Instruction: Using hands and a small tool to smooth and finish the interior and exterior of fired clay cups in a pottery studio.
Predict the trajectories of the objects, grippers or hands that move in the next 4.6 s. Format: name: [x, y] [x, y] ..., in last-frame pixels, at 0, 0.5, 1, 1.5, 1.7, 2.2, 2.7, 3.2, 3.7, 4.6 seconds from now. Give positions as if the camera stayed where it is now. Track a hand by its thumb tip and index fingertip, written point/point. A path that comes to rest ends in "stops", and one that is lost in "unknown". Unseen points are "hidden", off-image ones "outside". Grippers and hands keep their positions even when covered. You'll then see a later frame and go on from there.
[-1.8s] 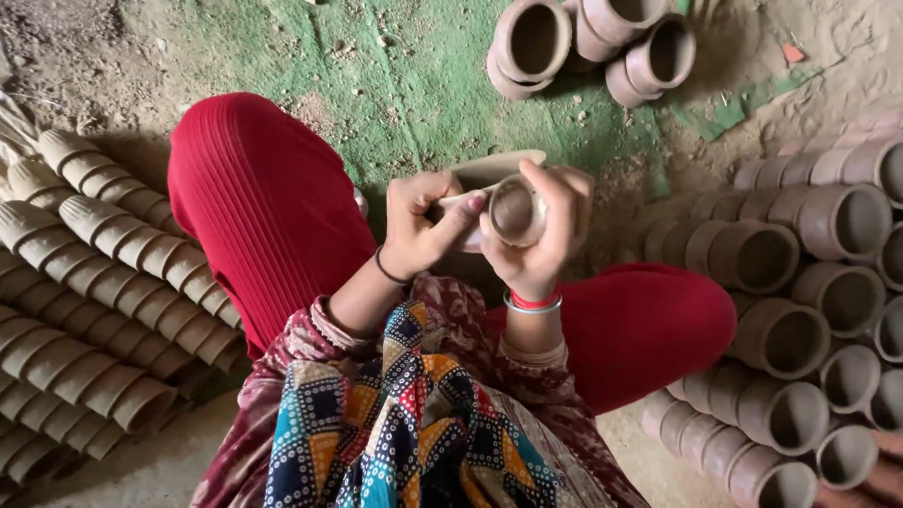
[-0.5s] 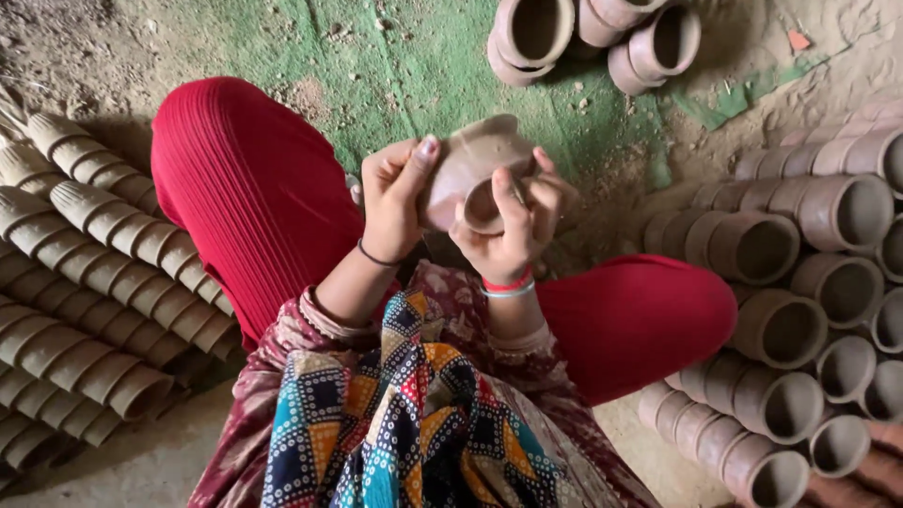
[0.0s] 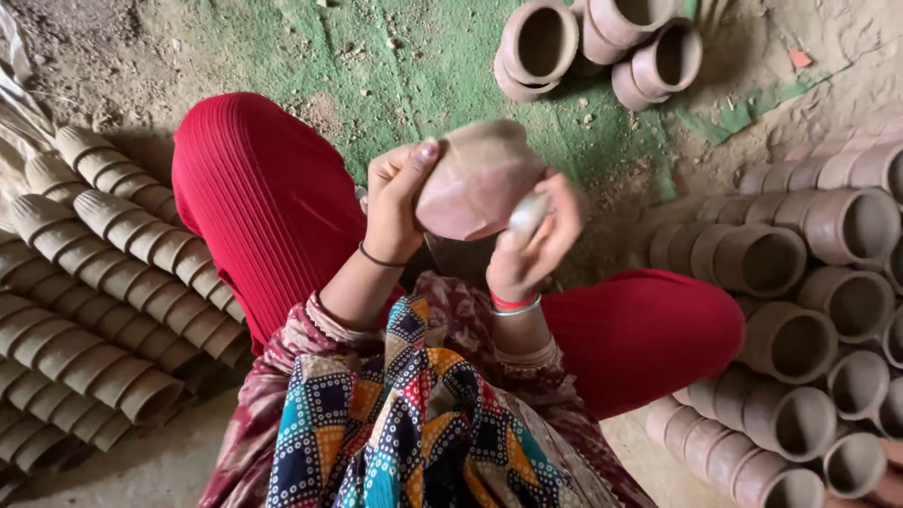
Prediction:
wide clay pot: [477, 181] [493, 234] [494, 237] [495, 245] [491, 244] [509, 229] [518, 203] [507, 199] [501, 208] [504, 195]
small metal ring scraper: [528, 216] [529, 203] [549, 207] [554, 222] [552, 223] [526, 171] [591, 189] [546, 221] [557, 263] [621, 212]
left hand: [427, 146]/[431, 181] [474, 182]/[454, 223] [475, 189]/[455, 228] [482, 197]/[455, 232] [476, 193]/[462, 229] [463, 207]/[437, 225] [514, 207]/[477, 221] [501, 218]/[457, 226] [469, 187]/[454, 224] [439, 216]/[493, 176]
right hand: [534, 216]/[564, 176] [529, 225]/[506, 190] [555, 234]/[539, 206] [542, 249]/[539, 196] [540, 230]/[542, 203] [559, 206]/[542, 166] [581, 210]/[604, 166] [511, 215]/[555, 186] [522, 259]/[552, 226] [628, 245]/[620, 199]

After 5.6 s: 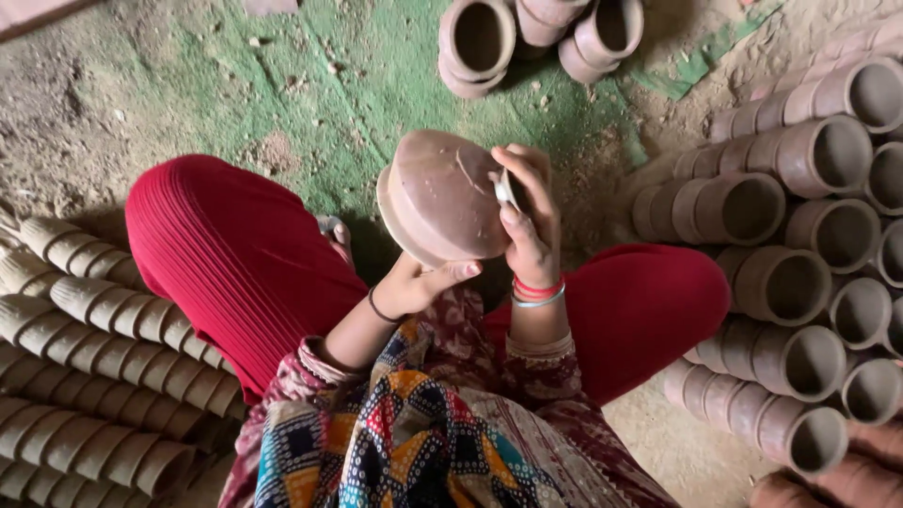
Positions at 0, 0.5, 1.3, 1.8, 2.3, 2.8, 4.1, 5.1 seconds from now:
wide clay pot: [444, 198] [438, 198] [466, 204] [431, 215] [422, 196] [412, 178] [417, 191] [382, 170]
small metal ring scraper: [508, 193] [502, 203] [503, 219] [505, 229] [490, 206] [516, 153] [458, 178] [407, 232]
left hand: [467, 272]/[474, 242] [436, 257]/[448, 249] [470, 283]/[479, 210] [367, 232]/[431, 193] [474, 271]/[484, 233] [346, 183]/[382, 173] [368, 176]/[393, 189] [312, 178]/[345, 146]
right hand: [513, 211]/[503, 155] [490, 218]/[483, 169] [518, 171]/[495, 131] [498, 246]/[498, 195] [485, 217]/[485, 167] [526, 162]/[512, 122] [438, 221]/[464, 142] [376, 244]/[422, 197]

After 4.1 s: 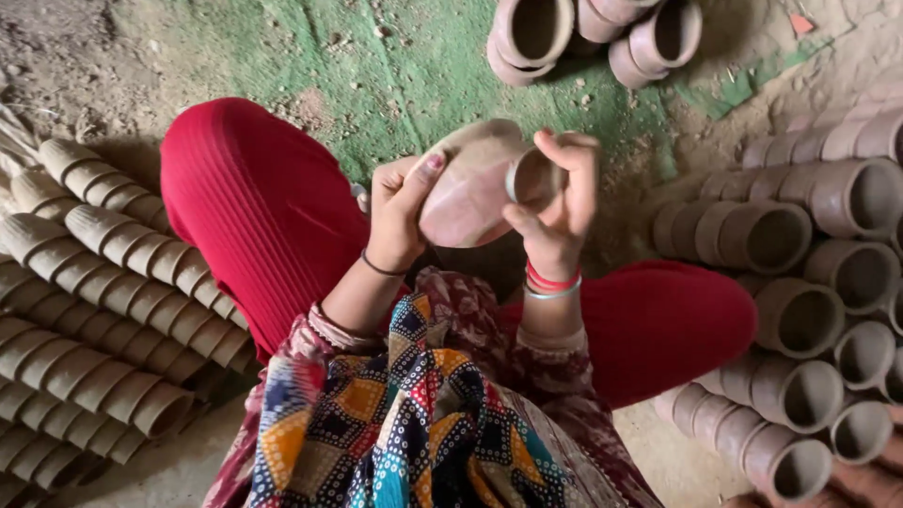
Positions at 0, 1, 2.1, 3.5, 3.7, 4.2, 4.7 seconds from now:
wide clay pot: [473, 183] [434, 156] [473, 161] [497, 225] [493, 232] [499, 229] [512, 246]
small metal ring scraper: [532, 179] [462, 223] [504, 237] [566, 250] [545, 241] [569, 248] [586, 204]
left hand: [428, 160]/[448, 178] [365, 151]/[403, 125] [452, 201]/[452, 205] [465, 221]/[436, 246] [469, 237]/[428, 249] [473, 245]/[427, 246] [472, 254]/[432, 254]
right hand: [506, 218]/[543, 144] [428, 229]/[485, 191] [476, 258]/[519, 196] [549, 262]/[560, 214] [532, 235]/[545, 213] [564, 243]/[564, 201] [618, 202]/[573, 194]

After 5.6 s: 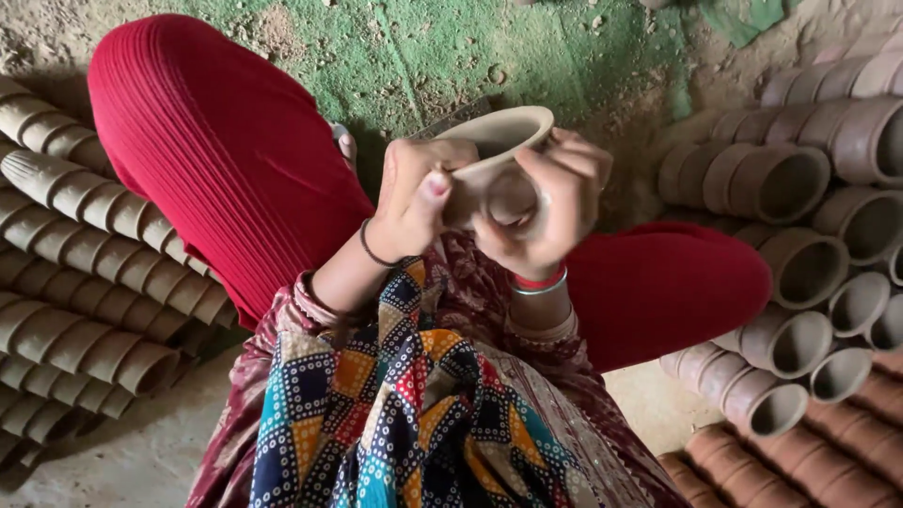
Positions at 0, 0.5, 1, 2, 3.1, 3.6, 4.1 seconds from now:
wide clay pot: [491, 162] [463, 168] [491, 174] [494, 187] [492, 190] [490, 201] [493, 213]
small metal ring scraper: [514, 199] [468, 213] [597, 179] [527, 223] [538, 214] [547, 225] [547, 242]
left hand: [444, 177]/[462, 175] [390, 194]/[467, 166] [467, 198]/[463, 205] [485, 200]/[434, 216] [473, 186]/[426, 217] [465, 217]/[406, 212] [447, 239]/[398, 221]
right hand: [477, 221]/[530, 156] [437, 234]/[483, 170] [618, 195]/[605, 147] [503, 244]/[539, 179] [509, 238]/[548, 168] [520, 247]/[571, 182] [512, 269]/[564, 201]

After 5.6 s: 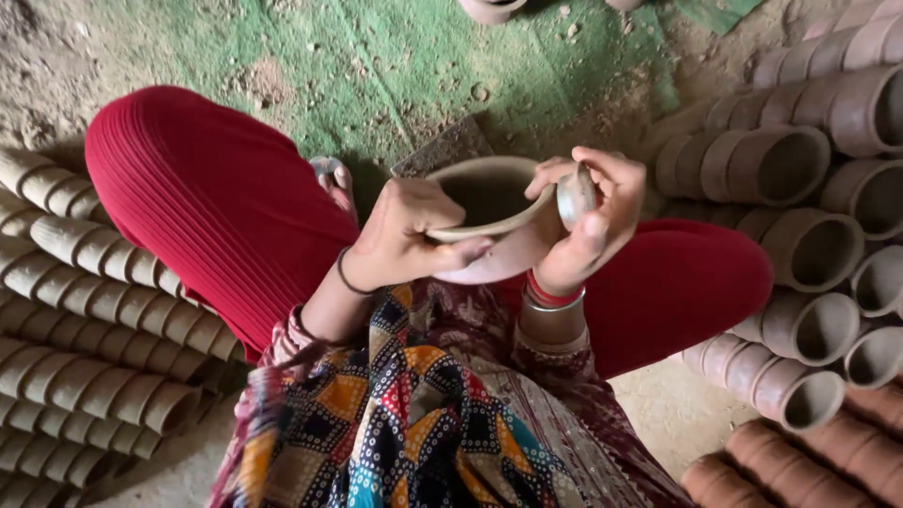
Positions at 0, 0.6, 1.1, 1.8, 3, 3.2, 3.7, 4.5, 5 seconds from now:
wide clay pot: [491, 219] [465, 218] [463, 215] [556, 206] [801, 190] [799, 188] [804, 187] [897, 182] [897, 182]
small metal ring scraper: [576, 196] [499, 304] [545, 293] [515, 224] [480, 223] [481, 219] [469, 212] [494, 186] [595, 130]
left hand: [483, 248]/[433, 242] [429, 184]/[420, 237] [416, 204]/[405, 232] [512, 228]/[499, 180] [491, 195]/[489, 205] [492, 192]/[491, 205] [479, 181]/[477, 194] [482, 188]/[491, 147] outside
right hand: [605, 218]/[587, 153] [479, 319]/[500, 271] [491, 273]/[519, 221] [489, 248]/[513, 194] [752, 192]/[770, 206] [727, 192]/[756, 195] [735, 201]/[764, 192] [499, 209]/[491, 165] [608, 138]/[588, 115]

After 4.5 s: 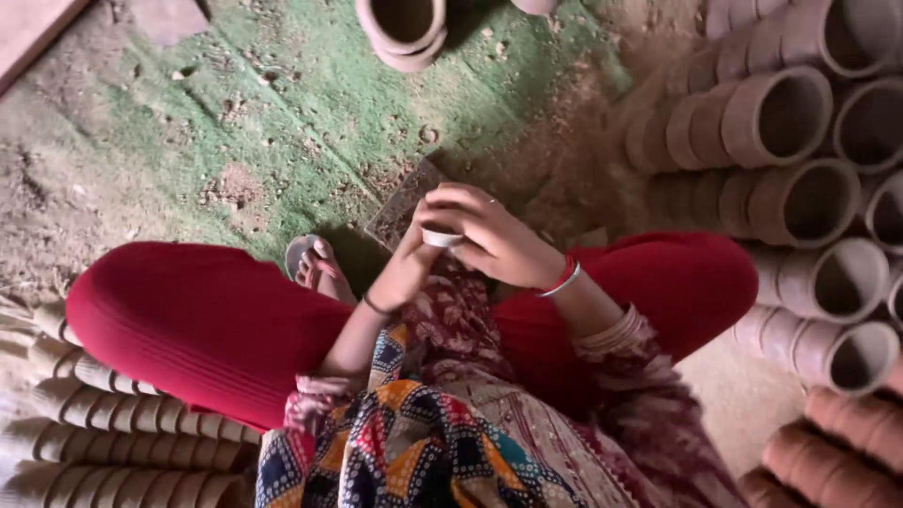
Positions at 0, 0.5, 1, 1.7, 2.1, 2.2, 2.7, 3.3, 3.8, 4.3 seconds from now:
small metal ring scraper: [443, 233] [515, 151] [541, 112] [541, 143] [541, 165] [551, 185] [536, 213] [481, 261] [548, 229] [493, 256]
wide clay pot: [402, 17] [391, 8] [348, 25] [415, 176] [473, 242] [485, 246] [472, 221] [462, 286] [464, 236] [458, 285]
left hand: [438, 236]/[438, 194] [380, 71]/[394, 39] [354, 67]/[359, 55] [374, 181]/[376, 135] [410, 194]/[426, 166] [428, 210]/[446, 192] [426, 234]/[413, 176] [458, 249]/[423, 175] [437, 259]/[412, 195] [439, 270]/[449, 188]
right hand: [448, 255]/[421, 223] [527, 155]/[506, 138] [553, 119]/[532, 101] [476, 149]/[465, 130] [538, 195]/[531, 147] [564, 200]/[547, 142] [528, 214]/[537, 175] [478, 270]/[459, 246] [533, 233]/[546, 194] [481, 257]/[475, 228]

